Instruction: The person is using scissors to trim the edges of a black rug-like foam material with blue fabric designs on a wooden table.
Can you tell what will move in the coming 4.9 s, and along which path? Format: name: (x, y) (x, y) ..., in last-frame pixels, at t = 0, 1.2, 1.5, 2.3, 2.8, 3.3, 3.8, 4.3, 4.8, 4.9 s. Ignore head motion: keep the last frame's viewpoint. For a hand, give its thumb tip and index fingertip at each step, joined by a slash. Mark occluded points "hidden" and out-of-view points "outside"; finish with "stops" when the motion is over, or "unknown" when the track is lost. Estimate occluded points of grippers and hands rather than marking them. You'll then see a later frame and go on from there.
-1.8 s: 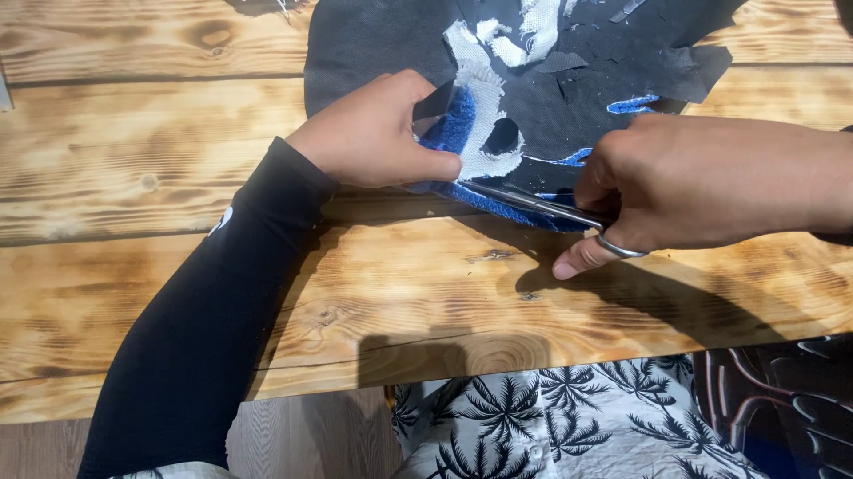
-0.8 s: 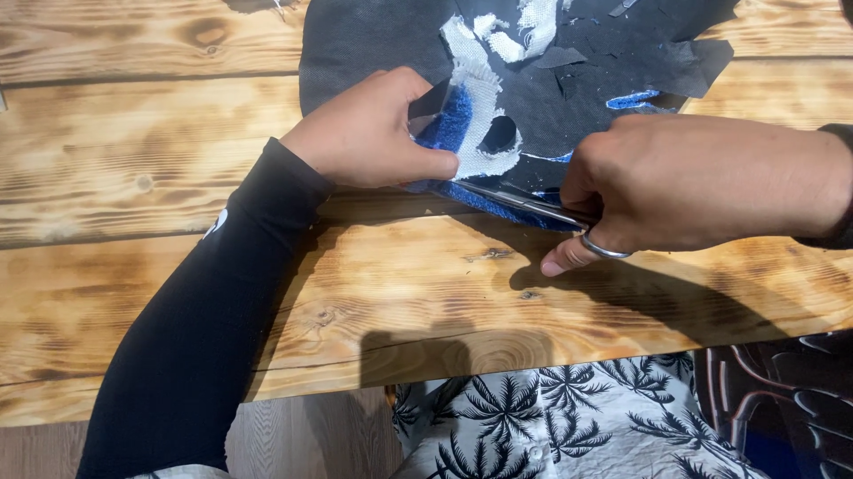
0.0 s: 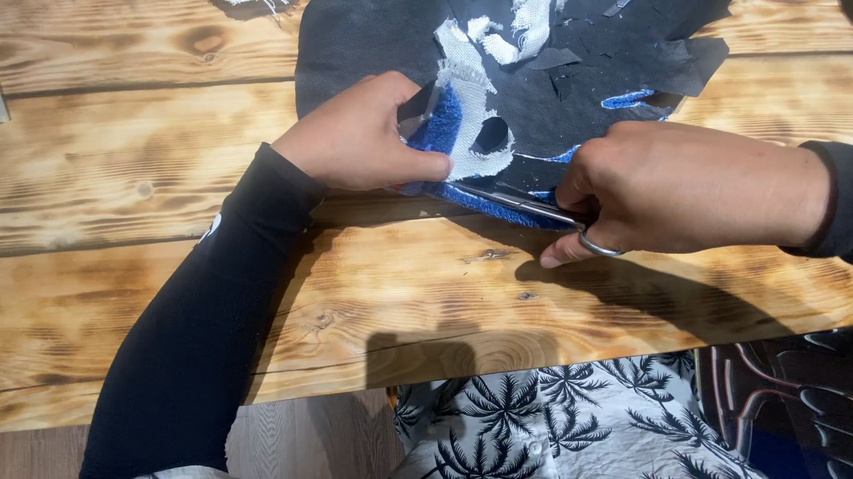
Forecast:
right hand: (557, 271)/(597, 237) (553, 281)/(597, 251) (543, 277)/(579, 237) (562, 270)/(599, 236) (557, 274)/(597, 235) (557, 277)/(604, 240) (558, 265)/(601, 236) (558, 259)/(600, 222) (561, 268)/(613, 235) (562, 268)/(619, 229)

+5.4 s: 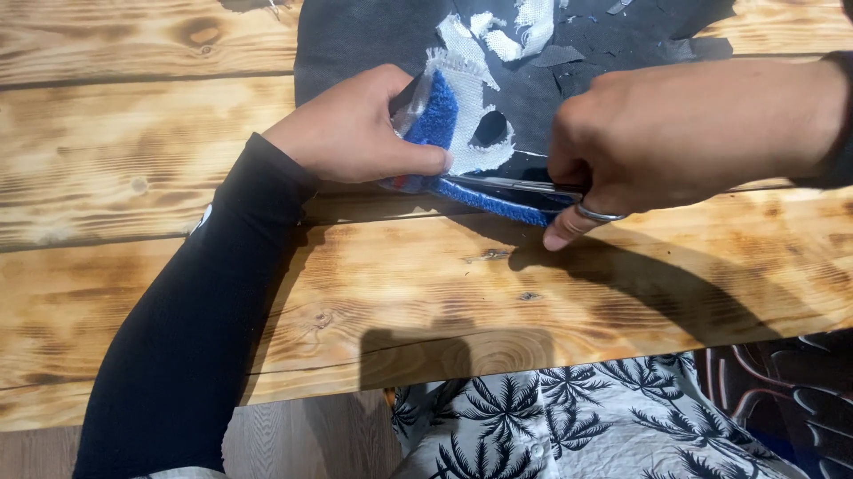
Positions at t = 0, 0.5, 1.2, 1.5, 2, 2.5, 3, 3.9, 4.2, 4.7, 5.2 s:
metal scissors: (525, 186) (530, 182) (538, 184) (531, 181) (607, 172) (711, 96) (667, 30) (628, 46) (600, 58) stops
black-backed whale-shaped rug with blue tufting: (536, 67) (540, 64) (545, 62) (545, 62) (565, 41) outside outside stops
left hand: (447, 161)/(429, 146) (449, 159)/(428, 134) (445, 157)/(420, 114) (446, 157)/(422, 117) (457, 142)/(435, 111) (490, 58)/(463, 3) (486, 39)/(480, 28) (488, 30)/(459, 16) (488, 41)/(474, 36) (481, 52)/(461, 22) (491, 58)/(464, 17)
right hand: (564, 243)/(638, 201) (568, 249)/(648, 212) (570, 251)/(662, 206) (568, 242)/(637, 199) (656, 238)/(728, 204) (696, 189)/(704, 183) (665, 107)/(682, 94) (497, 116)/(490, 81) (561, 124)/(541, 84) (599, 136)/(601, 97) (533, 135)/(536, 109)

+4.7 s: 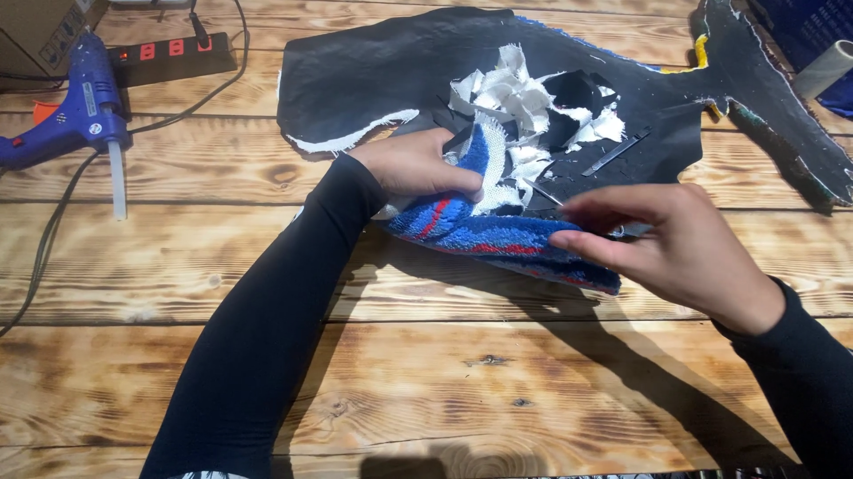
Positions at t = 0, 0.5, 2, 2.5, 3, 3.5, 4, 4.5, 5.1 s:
metal scissors: (552, 200) (552, 200) (552, 200) (552, 200) (552, 200) (552, 200) (608, 209) (603, 223) (562, 339)
black-backed whale-shaped rug with blue tufting: (529, 129) (527, 132) (528, 136) (542, 125) (563, 110) (562, 116) (545, 143) (546, 151) (531, 182)
left hand: (476, 190)/(463, 171) (483, 194)/(466, 168) (484, 173)/(459, 148) (478, 165)/(461, 160) (481, 163)/(464, 148) (479, 170)/(473, 160) (455, 261)/(421, 265) (450, 270)/(425, 276) (419, 313)/(421, 298)
right hand: (563, 246)/(563, 221) (512, 244)/(515, 227) (590, 153)/(560, 166) (663, 192)/(635, 181) (626, 212)/(617, 185) (644, 199)/(632, 188) (608, 242)/(606, 219) (598, 261)/(600, 245) (565, 373)/(566, 380)

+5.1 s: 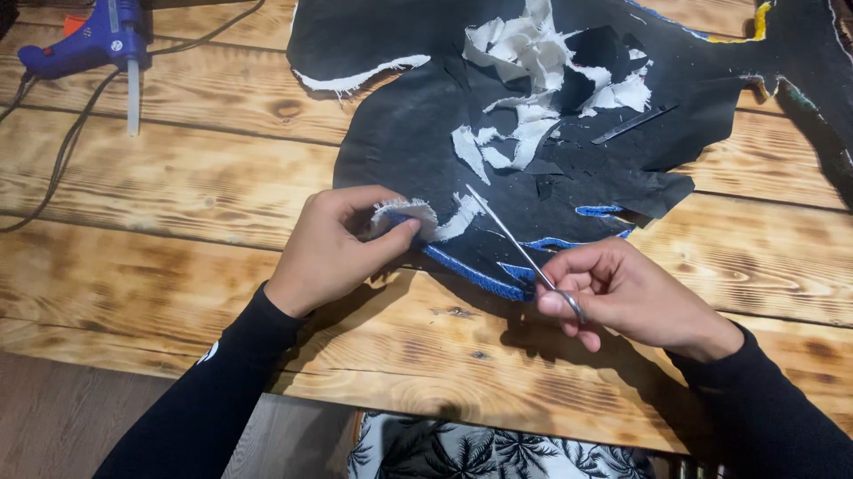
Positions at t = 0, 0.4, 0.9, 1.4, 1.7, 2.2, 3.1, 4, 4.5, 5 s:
metal scissors: (526, 255) (504, 290) (478, 319) (475, 320) (504, 306) (704, 156) (541, 252) (436, 226) (393, 235) (392, 180)
black-backed whale-shaped rug with blue tufting: (536, 113) (531, 124) (530, 132) (529, 131) (533, 124) (547, 129) (545, 112) (530, 115) stops
left hand: (412, 227)/(417, 216) (387, 255)/(389, 248) (393, 265)/(393, 262) (411, 280)/(404, 260) (416, 286)/(407, 263) (433, 306)/(421, 279) (440, 298)/(428, 266) (397, 257)/(399, 259) (390, 256)/(389, 258) (404, 245)/(388, 241)
right hand: (542, 304)/(543, 312) (523, 333)/(531, 359) (496, 360)/(520, 389) (487, 358)/(505, 387) (518, 351)/(527, 373) (665, 189)/(687, 202) (550, 302)/(565, 276) (452, 275)/(456, 257) (412, 260)/(406, 245) (419, 223)/(418, 217)

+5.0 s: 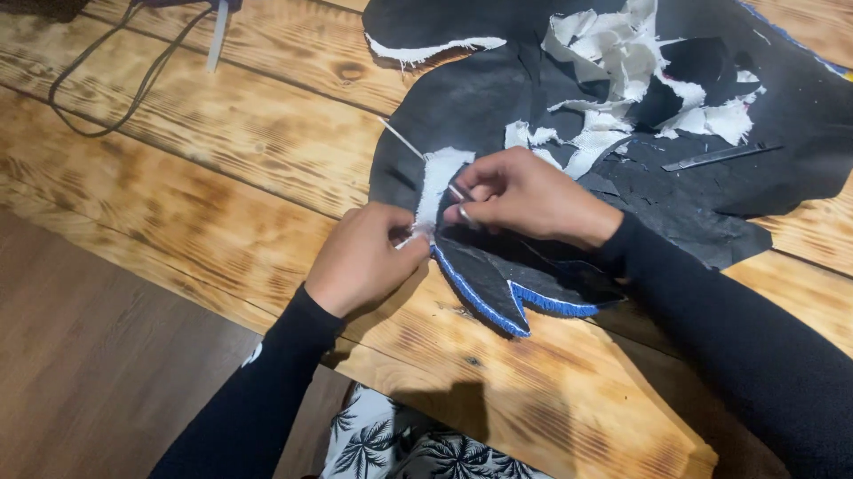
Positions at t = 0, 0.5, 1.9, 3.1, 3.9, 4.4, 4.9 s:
metal scissors: (433, 170) (512, 235) (494, 226) (485, 199) (487, 195) stops
black-backed whale-shaped rug with blue tufting: (600, 120) (598, 112) (584, 104) (585, 77) (589, 78) (589, 70) (584, 69)
left hand: (430, 241)/(417, 233) (418, 225)/(413, 225) (415, 226)/(413, 238) (419, 230)/(405, 245) (424, 223)/(413, 243) (425, 225)/(423, 234) (426, 222)/(421, 234)
right hand: (452, 221)/(453, 214) (542, 264)/(536, 229) (544, 238)/(529, 225) (535, 188)/(514, 182) (536, 185)/(523, 181) (535, 190)/(539, 175) (539, 180)/(519, 176)

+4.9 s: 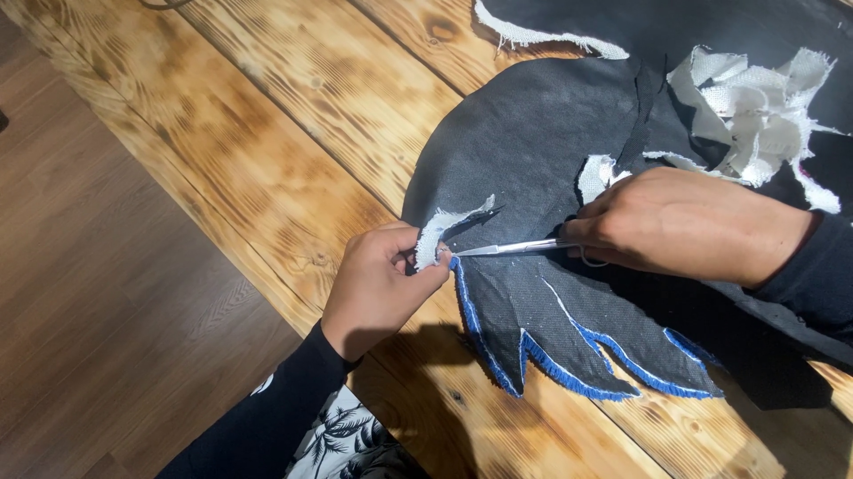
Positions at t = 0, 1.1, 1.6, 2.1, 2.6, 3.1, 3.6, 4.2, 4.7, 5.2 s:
metal scissors: (533, 245) outside outside outside outside outside outside outside hidden hidden
black-backed whale-shaped rug with blue tufting: (704, 157) (678, 190) (736, 211) (763, 207) (754, 215) (740, 201) (678, 197) (694, 196) hidden hidden
left hand: (447, 260)/(438, 268) (429, 273)/(426, 224) (435, 197)/(428, 160) (443, 149)/(433, 120) (457, 137)/(449, 113) (471, 146)/(463, 123) (468, 167)/(465, 154) (457, 153)/(451, 137) unknown
right hand: (593, 255)/(572, 236) outside outside outside outside outside outside outside unknown

